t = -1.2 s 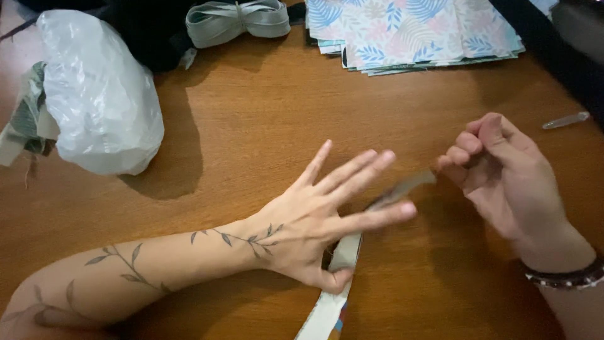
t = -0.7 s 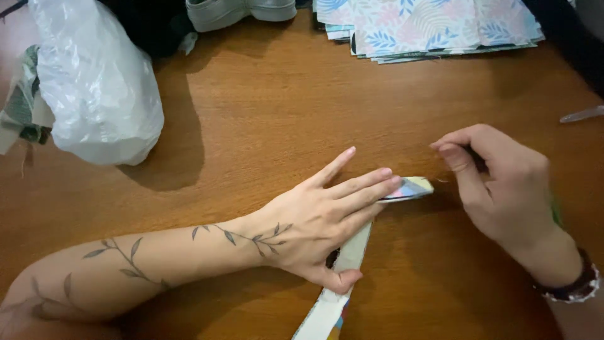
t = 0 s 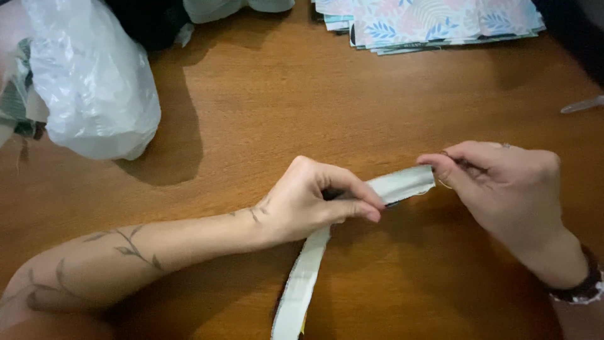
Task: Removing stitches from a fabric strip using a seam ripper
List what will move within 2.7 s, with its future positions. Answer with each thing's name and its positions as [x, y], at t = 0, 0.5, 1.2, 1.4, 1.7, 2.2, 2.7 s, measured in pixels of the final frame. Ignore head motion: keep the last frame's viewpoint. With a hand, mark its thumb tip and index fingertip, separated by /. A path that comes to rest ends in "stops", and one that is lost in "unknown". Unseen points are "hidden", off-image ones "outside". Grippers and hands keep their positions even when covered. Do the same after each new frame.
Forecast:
white fabric strip with multicolored pattern: [317, 241] [288, 250] [284, 258] [280, 260] [281, 264] [280, 232] [289, 225]
left hand: [377, 219]/[380, 212] [387, 185]/[388, 204] [378, 189]/[381, 216] [374, 199]/[383, 222] [372, 203]/[383, 226] [340, 127]/[351, 147] [350, 139]/[353, 155]
right hand: [427, 163]/[431, 161] [397, 188]/[396, 196] [397, 214]/[392, 209] [394, 219]/[391, 225] [396, 220]/[394, 229] [487, 141]/[459, 147] [456, 174]/[508, 137]

